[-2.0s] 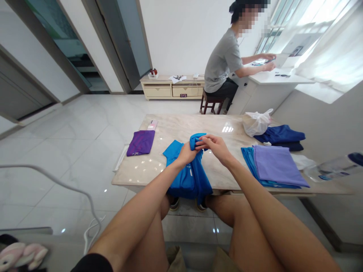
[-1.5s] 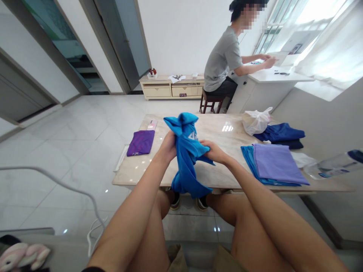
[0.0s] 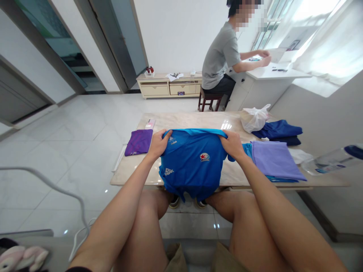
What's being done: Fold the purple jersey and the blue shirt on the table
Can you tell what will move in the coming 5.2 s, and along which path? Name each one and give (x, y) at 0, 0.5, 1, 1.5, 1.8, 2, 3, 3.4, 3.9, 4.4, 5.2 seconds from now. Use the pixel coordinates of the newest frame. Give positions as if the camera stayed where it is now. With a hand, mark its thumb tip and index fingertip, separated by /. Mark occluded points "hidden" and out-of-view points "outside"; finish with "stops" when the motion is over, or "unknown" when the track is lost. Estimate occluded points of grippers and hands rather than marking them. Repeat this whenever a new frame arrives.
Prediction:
bright blue T-shirt: (193, 161) (187, 174) (188, 168) (190, 166) (191, 164) (191, 166) (198, 169) (193, 165) (192, 169) (189, 188) (192, 173)
left hand: (172, 129)/(168, 139) (189, 141)/(186, 148) (182, 141)/(179, 145) (168, 145)/(175, 140) (161, 142)/(165, 136) (168, 141)/(171, 140) (174, 155)/(170, 157) (169, 145)/(167, 145) (156, 154)/(155, 155) (119, 168)/(125, 170) (121, 167)/(121, 167)
right hand: (219, 134)/(221, 140) (189, 156)/(188, 138) (205, 144)/(204, 146) (214, 141)/(205, 135) (225, 137)/(218, 133) (220, 140)/(211, 134) (222, 140)/(223, 149) (219, 142)/(219, 144) (229, 133)/(225, 134) (250, 168)/(245, 170) (269, 135)/(267, 144)

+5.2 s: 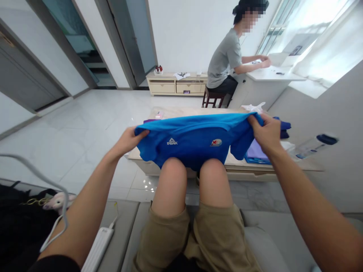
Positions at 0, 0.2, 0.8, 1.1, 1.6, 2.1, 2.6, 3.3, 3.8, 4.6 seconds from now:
bright blue T-shirt: (194, 140) (193, 147) (193, 158) (193, 138) (194, 147) (193, 145) (193, 145) (193, 140) (193, 145) (192, 145)
left hand: (148, 132)/(146, 134) (146, 142)/(151, 142) (156, 155)/(153, 161) (158, 119)/(156, 119) (176, 150)/(173, 143) (178, 136)/(174, 131) (178, 128)/(174, 124) (176, 150)/(173, 144) (174, 145)/(172, 140) (172, 150)/(171, 143)
right hand: (248, 115)/(249, 123) (241, 126)/(239, 133) (242, 149)/(242, 151) (228, 114)/(231, 112) (206, 149)/(210, 143) (205, 136)/(209, 132) (203, 126)/(206, 122) (212, 154)/(216, 147) (210, 149)/(212, 142) (217, 145)/(216, 142)

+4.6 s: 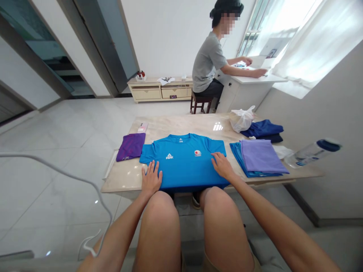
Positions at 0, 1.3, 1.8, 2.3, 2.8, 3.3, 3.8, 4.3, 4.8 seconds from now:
left hand: (160, 171)/(158, 162) (159, 172)/(158, 162) (160, 172)/(159, 162) (161, 171)/(158, 161) (159, 163)/(158, 157) (152, 155)/(149, 152) (170, 164)/(172, 155) (174, 161)/(172, 153) (175, 164)/(178, 157)
right hand: (211, 159)/(209, 154) (223, 141)/(225, 144) (197, 147)/(200, 148) (199, 154)/(200, 146) (218, 153)/(221, 148) (220, 155)/(219, 152) (219, 155)/(218, 152) (219, 155)/(219, 152) (212, 157)/(209, 150)

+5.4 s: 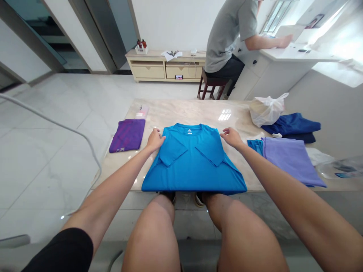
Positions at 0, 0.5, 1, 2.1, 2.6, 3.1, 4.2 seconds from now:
bright blue T-shirt: (193, 159) (193, 160) (191, 149) (190, 138) (189, 140) (189, 144) (191, 151)
left hand: (165, 137)/(162, 131) (174, 137)/(168, 134) unknown
right hand: (218, 134)/(221, 132) (210, 136)/(215, 133) (214, 102)/(220, 102) (218, 152)/(218, 150) (202, 161)/(204, 157) (215, 168)/(212, 159) (219, 157)/(215, 150)

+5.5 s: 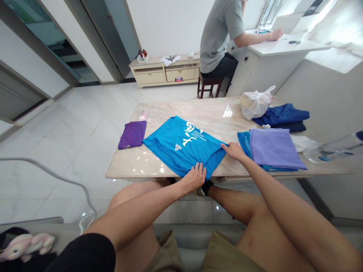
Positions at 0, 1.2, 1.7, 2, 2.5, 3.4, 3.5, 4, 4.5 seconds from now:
bright blue T-shirt: (186, 147) (180, 148) (181, 148) (185, 152) (185, 152) (185, 157) (185, 156) (184, 159) (184, 163)
left hand: (201, 175)/(205, 169) (178, 157)/(178, 155) (182, 160)/(174, 154) (178, 158)/(171, 150) (172, 149)/(171, 143) (168, 166)/(163, 159) (171, 153)/(167, 150) (168, 160)/(161, 153) (171, 158)/(164, 156)
right hand: (220, 144)/(225, 148) (208, 123)/(206, 125) (205, 148)/(206, 146) (205, 164)/(207, 162) (205, 151)/(208, 150) (207, 161)/(211, 156) (207, 148)/(211, 146) (203, 157)/(209, 155) (203, 154)/(210, 153)

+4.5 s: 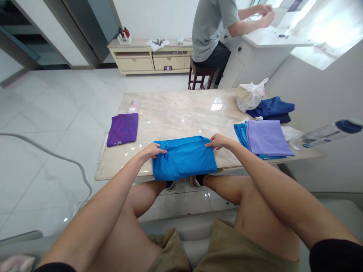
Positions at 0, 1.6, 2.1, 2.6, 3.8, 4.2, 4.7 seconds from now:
bright blue T-shirt: (184, 157) (180, 150) (181, 150) (180, 149) (181, 144) (183, 141) (186, 138)
left hand: (171, 153)/(162, 151) (170, 149)/(167, 145) (169, 160)/(168, 155) (173, 162)/(171, 165) (175, 168)/(176, 160) (177, 162)/(177, 162) (169, 149)/(172, 147)
right hand: (203, 148)/(210, 146) (200, 141)/(202, 141) (191, 152)/(189, 141) (187, 174)/(188, 160) (197, 165)/(196, 165) (199, 154)/(198, 157) (202, 139)/(204, 144)

